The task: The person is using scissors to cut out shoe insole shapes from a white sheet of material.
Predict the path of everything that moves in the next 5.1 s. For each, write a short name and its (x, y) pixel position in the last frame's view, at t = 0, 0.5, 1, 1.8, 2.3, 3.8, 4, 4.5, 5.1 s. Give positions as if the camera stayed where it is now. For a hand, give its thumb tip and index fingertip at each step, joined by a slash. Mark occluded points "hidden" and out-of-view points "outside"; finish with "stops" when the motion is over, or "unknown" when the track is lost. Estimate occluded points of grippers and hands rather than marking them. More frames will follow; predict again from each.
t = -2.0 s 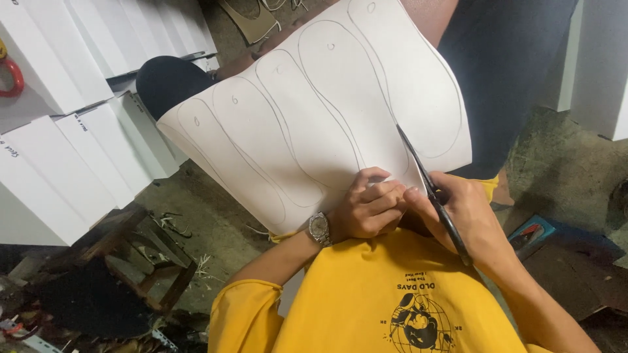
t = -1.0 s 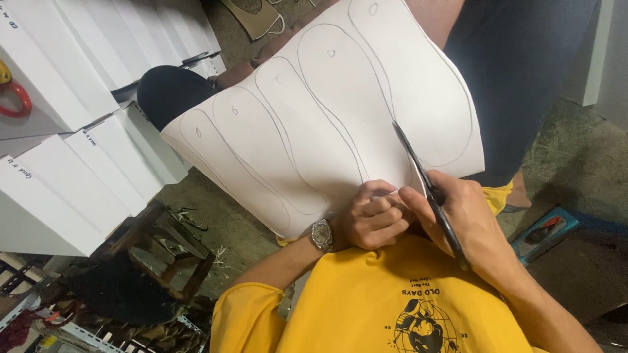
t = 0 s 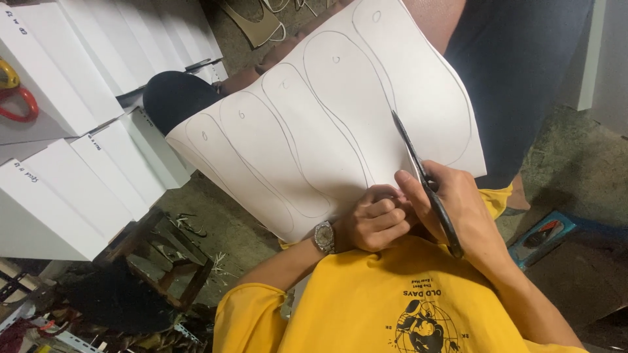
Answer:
large black scissors: (425, 182) (417, 173) (411, 160) (397, 123) (391, 113) (371, 79) (377, 73) (452, 91) (541, 111)
large white sheet with traced insoles: (316, 135) (306, 141) (294, 151) (212, 186) (183, 206) (166, 239) (188, 237) (201, 287) (201, 287)
white strip with one insole outline: hidden hidden hidden hidden hidden (409, 105) (409, 105) (409, 105) (422, 96)
left hand: (407, 227)/(407, 227) (401, 227)/(399, 226) (399, 240)/(397, 230) (397, 228)/(406, 228) (391, 232)/(402, 232) (396, 228)/(407, 235) (399, 219)/(408, 227) (413, 128)/(389, 104) (436, 53)/(399, 17)
right hand: (401, 169)/(415, 200) (394, 159)/(403, 187) (385, 148)/(403, 177) (367, 125)/(397, 142) (362, 118)/(401, 136) (335, 85)/(380, 92) (346, 80)/(387, 89) (432, 78)/(439, 107) (614, 112)/(513, 103)

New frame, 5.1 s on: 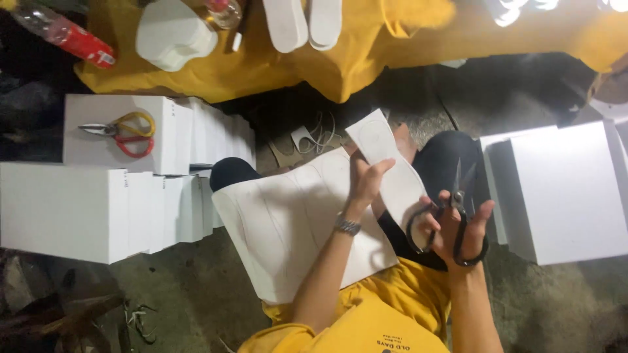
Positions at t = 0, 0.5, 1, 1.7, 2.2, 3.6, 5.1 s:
large black scissors: (456, 201) (411, 208) (402, 213) (384, 254) (377, 248) (369, 250) (371, 255)
white strip with one insole outline: (391, 172) (324, 251) (299, 265) (317, 231) (310, 226) (307, 193) (292, 187)
left hand: (399, 161)/(381, 146) (342, 233)/(340, 224) (312, 217)/(332, 219) (329, 224)/(323, 216) (315, 213)/(312, 208) (329, 225)/(319, 200) (335, 219)/(333, 224)
right hand: (492, 205)/(441, 193) (424, 197)/(394, 218) (386, 214)/(389, 222) (355, 287)/(368, 245) (350, 281)/(368, 250) (348, 245)/(350, 250) (342, 275)/(364, 262)

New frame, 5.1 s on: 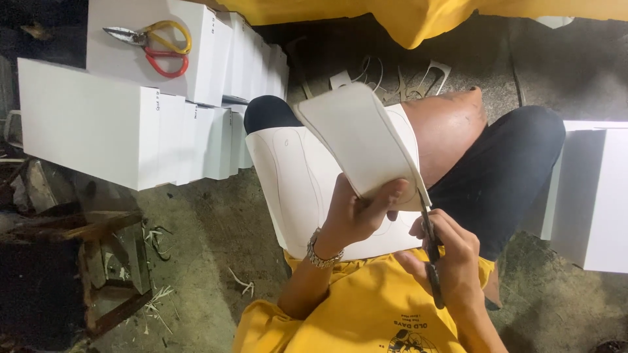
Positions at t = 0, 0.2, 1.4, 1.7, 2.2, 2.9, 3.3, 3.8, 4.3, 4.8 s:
white strip with one insole outline: (368, 145) (365, 140) (390, 159) (392, 160) (362, 126) (368, 141) (375, 144) (378, 152) (392, 159) (370, 142)
left hand: (404, 191)/(395, 195) (405, 191)/(396, 188) (418, 208)/(415, 207) (417, 213)/(415, 191) (401, 182)/(381, 202) (402, 189)/(386, 185) (407, 193)/(393, 186) (409, 199)/(399, 182) (386, 174)/(384, 162) (391, 173)/(386, 171)
right hand: (394, 251)/(415, 239) (394, 250)/(416, 239) (397, 246)/(426, 236) (400, 246)/(428, 239) (393, 246)/(428, 242) (392, 249)/(431, 243) (395, 245)/(435, 245) (394, 245)/(432, 243) (393, 245)/(432, 243) (391, 257)/(426, 232)

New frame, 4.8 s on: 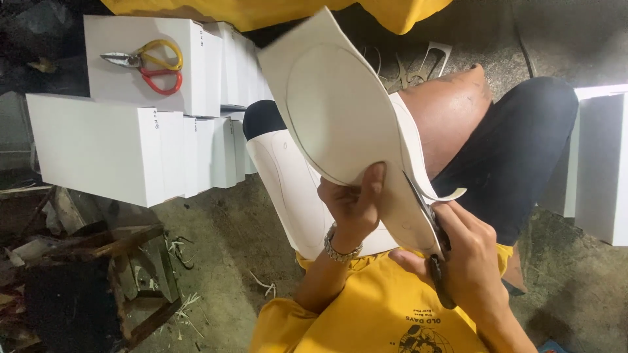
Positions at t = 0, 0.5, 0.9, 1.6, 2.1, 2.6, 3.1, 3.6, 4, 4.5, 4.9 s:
large black scissors: (434, 226) (429, 222) (429, 221) (419, 232) (420, 242) (427, 245) (428, 242) (421, 250) (426, 243) stops
white strip with one insole outline: (355, 137) (353, 136) (356, 131) (327, 112) (307, 113) (330, 122) (352, 137) (372, 157) (350, 157) (366, 173) (367, 173)
left hand: (380, 167)/(376, 165) (377, 166)/(373, 161) (377, 162)/(375, 156) (354, 152)/(348, 155) (340, 155)/(326, 176) (363, 171)/(340, 212) (381, 183)/(354, 218) (367, 173)/(375, 163) (387, 195)/(379, 181) (389, 191)/(378, 172) (397, 204)/(387, 188)
right hand: (389, 252)/(426, 222) (389, 243)/(427, 231) (391, 249)/(422, 228) (401, 245)/(398, 244) (412, 256)/(422, 262) (403, 271)/(439, 267) (400, 271)/(420, 249) (411, 292)/(402, 255) (420, 246)/(414, 229) (423, 246)/(423, 243) (432, 250)/(429, 252)

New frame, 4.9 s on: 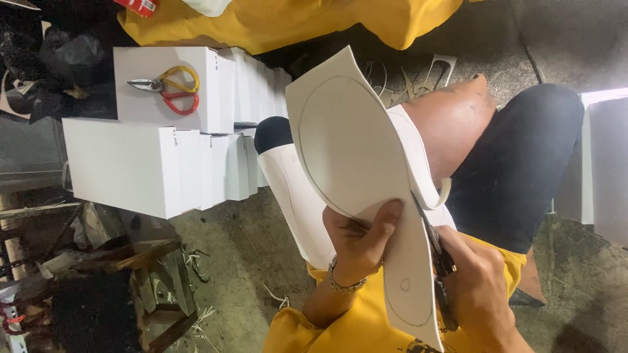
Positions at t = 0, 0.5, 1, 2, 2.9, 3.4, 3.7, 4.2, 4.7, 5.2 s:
large black scissors: (436, 247) (442, 237) (441, 231) (447, 231) (449, 228) (451, 230) (450, 233) (452, 232) stops
white strip with one insole outline: (368, 181) (368, 176) (372, 185) (386, 192) (392, 196) (393, 201) (392, 201) (389, 202) stops
left hand: (397, 210)/(388, 195) (390, 193)/(377, 194) (397, 195)/(384, 186) (409, 203)/(395, 195) (404, 198)/(361, 168) (408, 198)/(386, 173) (407, 205)/(366, 171) (406, 208)/(388, 179) (400, 195)/(388, 182) (401, 200)/(391, 186)
right hand: (438, 257)/(435, 258) (435, 251)/(434, 248) (432, 251)/(427, 237) (438, 245)/(433, 238) (441, 241)/(444, 245) (462, 245)/(448, 242) (465, 252)/(453, 250) (426, 257)/(450, 244) (419, 260)/(450, 240) (424, 262)/(451, 234)

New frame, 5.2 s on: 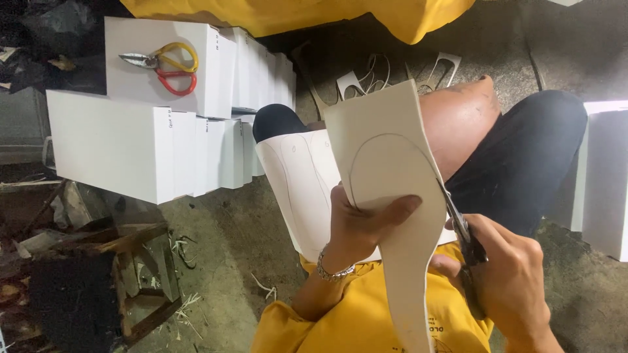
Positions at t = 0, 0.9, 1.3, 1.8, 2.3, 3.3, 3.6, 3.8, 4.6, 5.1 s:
white strip with one insole outline: (397, 204) (394, 209) (386, 198) (387, 188) (393, 191) (402, 198) (403, 198) (409, 199) stops
left hand: (412, 199)/(400, 183) (407, 197)/(393, 181) (397, 195)/(387, 177) (405, 205)/(390, 173) (410, 205)/(404, 182) (411, 214)/(407, 181) (411, 216)/(409, 184) (414, 217)/(416, 196) (413, 219)/(417, 204) (410, 226)/(400, 210)
right hand: (428, 262)/(455, 235) (425, 266)/(454, 238) (418, 260)/(453, 240) (419, 258)/(453, 236) (423, 259)/(456, 230) (427, 268)/(467, 241) (430, 266)/(469, 244) (432, 268)/(469, 242) (438, 263)/(487, 246) (435, 261)/(477, 237)

